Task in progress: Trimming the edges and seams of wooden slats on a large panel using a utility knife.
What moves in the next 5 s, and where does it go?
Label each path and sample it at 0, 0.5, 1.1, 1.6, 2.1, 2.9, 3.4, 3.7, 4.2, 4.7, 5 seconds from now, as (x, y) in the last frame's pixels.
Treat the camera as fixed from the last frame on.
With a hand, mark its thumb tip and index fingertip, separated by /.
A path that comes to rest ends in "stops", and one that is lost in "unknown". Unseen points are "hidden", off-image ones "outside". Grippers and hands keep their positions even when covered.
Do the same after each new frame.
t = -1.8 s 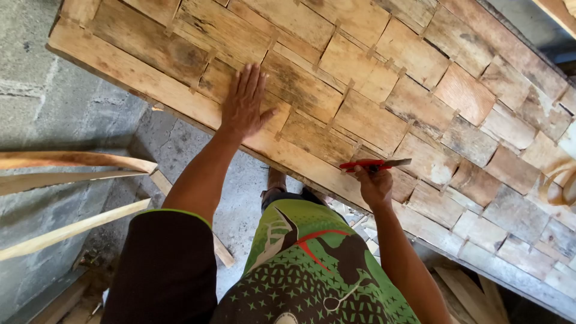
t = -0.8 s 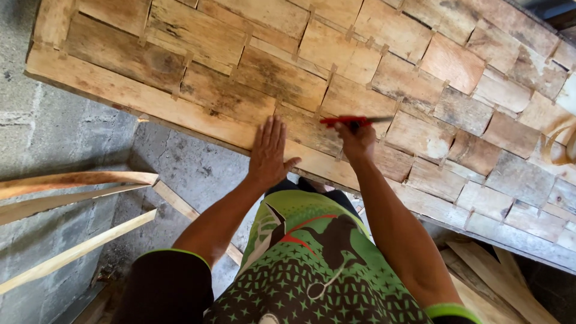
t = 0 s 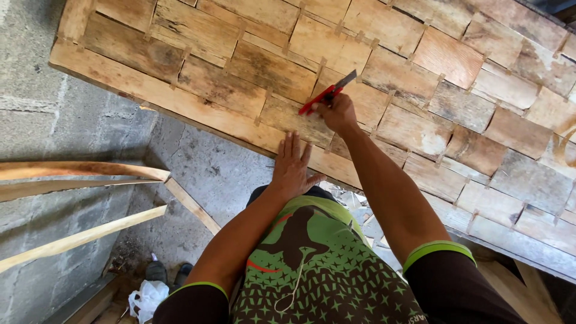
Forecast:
red utility knife: (329, 93) (357, 106) (352, 125) (384, 110) (419, 82) (412, 86) (411, 90) (403, 108) (381, 122) (393, 113) (386, 72)
left hand: (326, 177)/(308, 141) (331, 185)/(322, 146) (326, 193)/(326, 158) (320, 198)/(323, 160) (320, 198)/(322, 158) (319, 197)/(321, 159) (319, 195)/(321, 159) stops
right hand: (315, 106)/(318, 108) (345, 119)/(348, 117) (341, 140)/(342, 135) (369, 115)/(365, 117) (401, 90)/(404, 89) (393, 97)/(396, 98) (394, 101)/(395, 100) (387, 118)/(388, 118) (371, 137)/(375, 134) (386, 120)/(383, 123) (370, 81)/(374, 81)

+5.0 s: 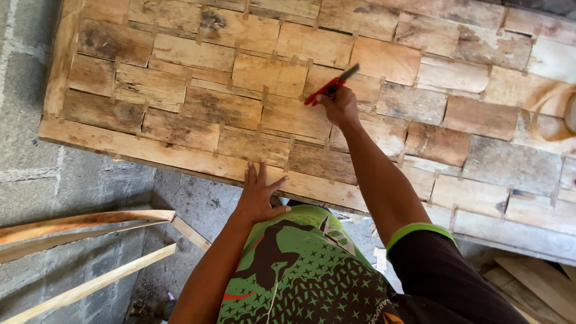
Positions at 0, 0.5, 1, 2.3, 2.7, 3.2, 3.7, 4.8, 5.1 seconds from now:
red utility knife: (332, 86) (322, 77) (337, 47) (330, 49) (331, 50) (297, 76) (286, 93) (257, 68) (274, 40)
left hand: (290, 210)/(286, 177) (285, 202)/(277, 175) (280, 202)/(271, 175) (268, 199)/(265, 176) (267, 201)/(264, 177) (266, 200)/(264, 178) (263, 198)/(263, 174) (207, 185)/(204, 155) (203, 188)/(203, 153)
right hand: (319, 96)/(324, 95) (313, 96)/(320, 92) (323, 62)/(329, 60) (313, 58)/(320, 60) (315, 60)/(318, 59) (284, 88)/(289, 88) (279, 109)/(284, 106) (249, 81)/(255, 79) (257, 47)/(264, 46)

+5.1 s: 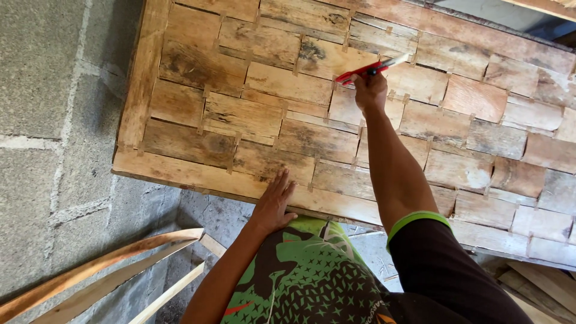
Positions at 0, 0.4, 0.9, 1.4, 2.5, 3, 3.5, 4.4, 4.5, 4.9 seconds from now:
red utility knife: (372, 69) (366, 59) (361, 60) (354, 60) (310, 98) (362, 59) (318, 47) (317, 50) (309, 58) (370, 29)
left hand: (296, 216)/(294, 181) (300, 217)/(294, 182) (304, 214)/(295, 182) stops
right hand: (352, 75)/(357, 74) (350, 70)/(355, 67) (348, 74)/(352, 72) (343, 77)/(349, 73) (312, 106)/(317, 98) (351, 63)/(345, 67) (303, 64)/(306, 62) (304, 65)/(309, 66) (302, 79)/(311, 76) (353, 44)/(362, 38)

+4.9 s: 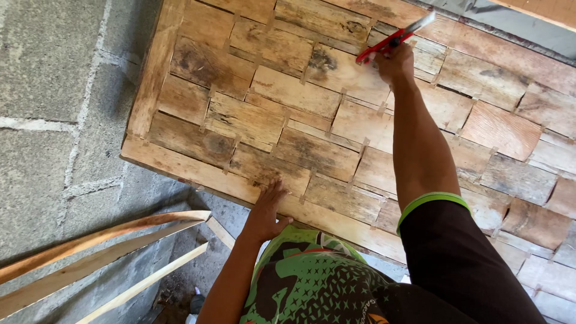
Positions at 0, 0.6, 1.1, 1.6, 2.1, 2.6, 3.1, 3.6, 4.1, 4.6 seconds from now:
red utility knife: (395, 39) (397, 38) (450, 44) (436, 55) (418, 82) (443, 103) (364, 148) (307, 161) (280, 127) (286, 130)
left hand: (291, 220)/(287, 190) (292, 219)/(287, 191) (291, 219)/(287, 190) (292, 219)/(288, 191) (291, 218)/(286, 190) (284, 215)/(280, 190) (264, 201)/(255, 169) (225, 186)/(217, 155) (216, 173)/(205, 145) (227, 157)/(213, 126)
right hand: (374, 52)/(385, 47) (376, 50)/(384, 47) (426, 48)/(431, 47) (409, 67)/(415, 66) (397, 94)/(399, 94) (422, 101)/(420, 102) (342, 146)/(339, 145) (285, 168)/(286, 167) (262, 137)/(266, 135) (267, 138)/(272, 137)

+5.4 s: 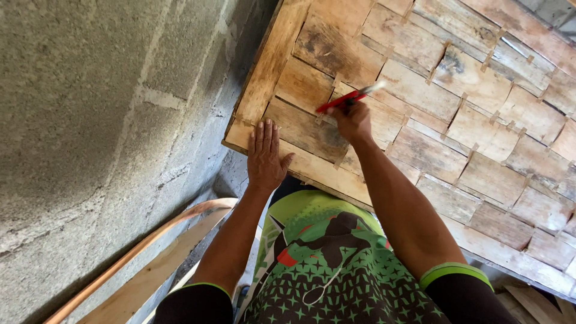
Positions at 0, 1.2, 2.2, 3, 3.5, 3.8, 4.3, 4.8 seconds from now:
red utility knife: (351, 97) (412, 102) (387, 141) stops
left hand: (295, 153)/(275, 123) (319, 126)/(299, 94) (388, 5)/outside (426, 34)/(429, 2) (431, 33)/outside (436, 16)/outside outside (418, 13)/outside
right hand: (329, 109)/(328, 108) (391, 113)/(389, 112) (386, 153)/(398, 145) stops

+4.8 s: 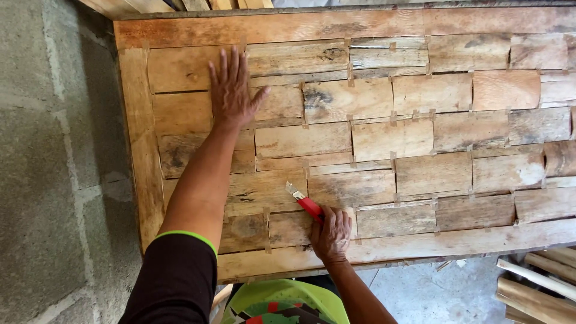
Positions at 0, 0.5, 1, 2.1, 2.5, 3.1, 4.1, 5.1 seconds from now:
red utility knife: (308, 204) (310, 206) (311, 208) (338, 205) (429, 211) (407, 201) (353, 205) (321, 228)
left hand: (268, 87)/(240, 50) (281, 135)/(263, 95) (312, 115)/(302, 82) (319, 199)/(313, 170) (337, 220)/(316, 191) (299, 230)/(285, 213) (274, 235)/(260, 239) (267, 252)/(263, 235)
right hand: (316, 217)/(324, 205) (317, 221)/(324, 207) (319, 222)/(325, 209) (333, 217)/(333, 209) (419, 222)/(410, 218) (402, 216)/(397, 214) (355, 220)/(352, 218) (327, 245)/(322, 234)

